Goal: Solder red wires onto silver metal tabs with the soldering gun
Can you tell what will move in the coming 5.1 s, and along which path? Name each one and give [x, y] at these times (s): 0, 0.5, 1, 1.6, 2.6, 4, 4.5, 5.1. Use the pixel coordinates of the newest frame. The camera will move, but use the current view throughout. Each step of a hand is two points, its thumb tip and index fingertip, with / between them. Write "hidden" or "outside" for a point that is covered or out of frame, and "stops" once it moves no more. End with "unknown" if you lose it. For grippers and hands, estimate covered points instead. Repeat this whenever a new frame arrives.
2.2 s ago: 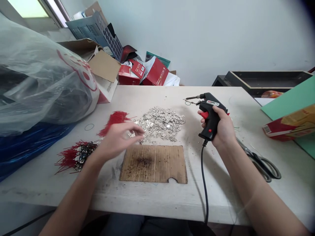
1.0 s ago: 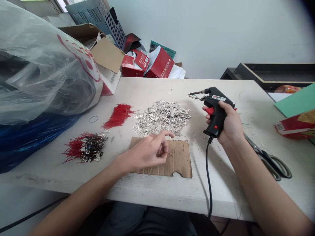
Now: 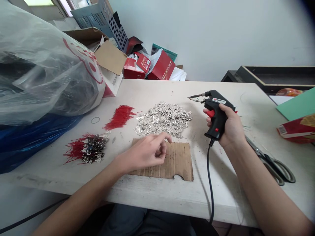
black and red soldering gun: [218, 110] [218, 110] [218, 109] [217, 111] [215, 111] [219, 108] [257, 116] [220, 181]
short red wire: [166, 155] [163, 154] [159, 153] [159, 153] hidden hidden hidden [163, 152]
small silver metal tab: hidden hidden hidden [164, 128] hidden [174, 155] stops
left hand: [160, 156]/[171, 146] [160, 148]/[165, 140] [169, 132]/[171, 129] [168, 127]/[168, 130] [174, 154]/[173, 157] [157, 154]/[158, 155] [155, 154]/[156, 156] [155, 154]/[158, 157]
right hand: [219, 105]/[211, 105] [218, 105]/[211, 105] [219, 104]/[212, 105] [218, 105]/[211, 105] [216, 105]/[209, 106] [221, 102]/[212, 103] [254, 113]/[243, 112] [216, 178]/[207, 182]

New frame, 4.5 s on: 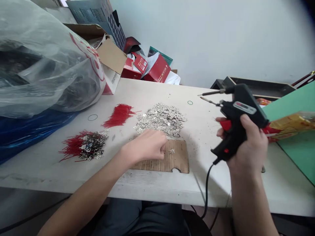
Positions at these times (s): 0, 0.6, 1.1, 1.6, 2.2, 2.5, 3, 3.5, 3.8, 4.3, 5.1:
black and red soldering gun: [241, 118] [212, 171] [208, 172] [208, 172] [208, 172] [208, 172] [208, 171] [208, 171] [208, 172] [213, 174] [211, 174]
right hand: [239, 115]/[231, 114] [209, 169]/[201, 173] [203, 168]/[197, 178] [203, 167]/[197, 177] [202, 167]/[197, 179] [202, 167]/[199, 181] [202, 166]/[198, 177] [201, 167]/[199, 181] [202, 169]/[198, 179] [207, 169]/[202, 179] [205, 168]/[201, 179]

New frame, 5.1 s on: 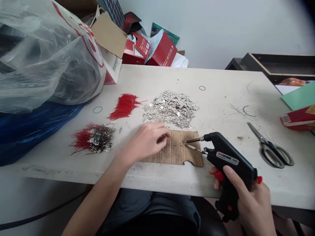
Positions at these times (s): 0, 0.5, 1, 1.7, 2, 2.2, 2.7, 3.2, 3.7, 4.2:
short red wire: [171, 137] [171, 137] [171, 137] [179, 143] stops
left hand: [165, 136]/[169, 140] [164, 136]/[168, 140] [166, 138]/[170, 140] [176, 143]/[179, 144] stops

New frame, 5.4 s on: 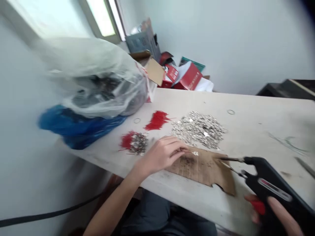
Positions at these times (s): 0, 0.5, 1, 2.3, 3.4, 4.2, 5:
black and red soldering gun: hidden hidden [300, 141] [232, 128] [232, 128] [240, 122] [251, 119]
short red wire: [188, 153] [128, 136] hidden hidden hidden hidden hidden
small silver metal tab: [195, 153] [134, 137] hidden hidden hidden hidden hidden
short red wire: hidden hidden hidden hidden hidden [214, 131] [213, 151]
left hand: [187, 151]/[188, 150] [125, 138]/[129, 137] [162, 135]/[167, 128] [150, 129]/[154, 125] [157, 124]/[159, 126] [218, 136]/[212, 137] [215, 153]/[213, 155]

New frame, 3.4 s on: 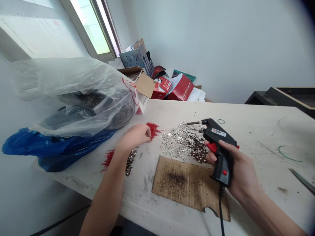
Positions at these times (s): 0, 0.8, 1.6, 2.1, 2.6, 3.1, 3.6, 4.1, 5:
black and red soldering gun: [220, 144] [227, 137] [237, 134] [235, 134] [235, 134] [235, 135] [236, 134] [243, 132] [241, 133]
short red wire: hidden [203, 147] [205, 169] [206, 179] [203, 179] [204, 178] [203, 178] [198, 177] [198, 177]
left hand: [147, 139]/[149, 141] [207, 154]/[202, 153] [207, 172]/[205, 174] [200, 176]/[199, 180] [196, 178]/[194, 179] [197, 178]/[195, 179] [201, 175]/[200, 175] [200, 157]/[202, 153] [202, 160]/[204, 158]
right hand: [217, 138]/[208, 139] [209, 143]/[214, 136] [221, 135]/[224, 133] [222, 133]/[222, 132] [224, 132]/[223, 132] [225, 132]/[223, 131] [226, 131]/[224, 131] [235, 128]/[231, 129] [233, 130]/[230, 130]

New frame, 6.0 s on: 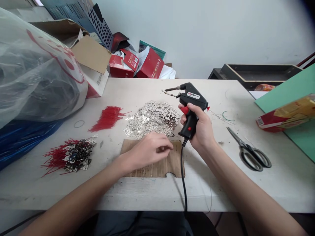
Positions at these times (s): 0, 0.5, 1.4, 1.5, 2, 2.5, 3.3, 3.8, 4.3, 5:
black and red soldering gun: [193, 105] [192, 106] [191, 107] [190, 107] [190, 107] [190, 107] [193, 103] [235, 133] [218, 181] [213, 180]
short red wire: hidden hidden hidden hidden hidden hidden [164, 155] [163, 151] [163, 148] [161, 149]
left hand: [170, 148]/[172, 152] [170, 148]/[175, 152] [171, 152]/[175, 151] [171, 151]/[174, 152] [172, 152]/[171, 154] [172, 152]/[174, 151] [162, 151]/[158, 155] [152, 147]/[151, 150] [156, 146]/[160, 152] [154, 146]/[158, 152]
right hand: [187, 102]/[186, 104] [187, 102]/[185, 104] [186, 104]/[184, 104] [185, 104]/[183, 104] [185, 104]/[183, 105] [184, 104]/[183, 105] [189, 102]/[187, 102] [224, 137]/[222, 134] [209, 182]/[203, 183] [204, 180]/[198, 178]

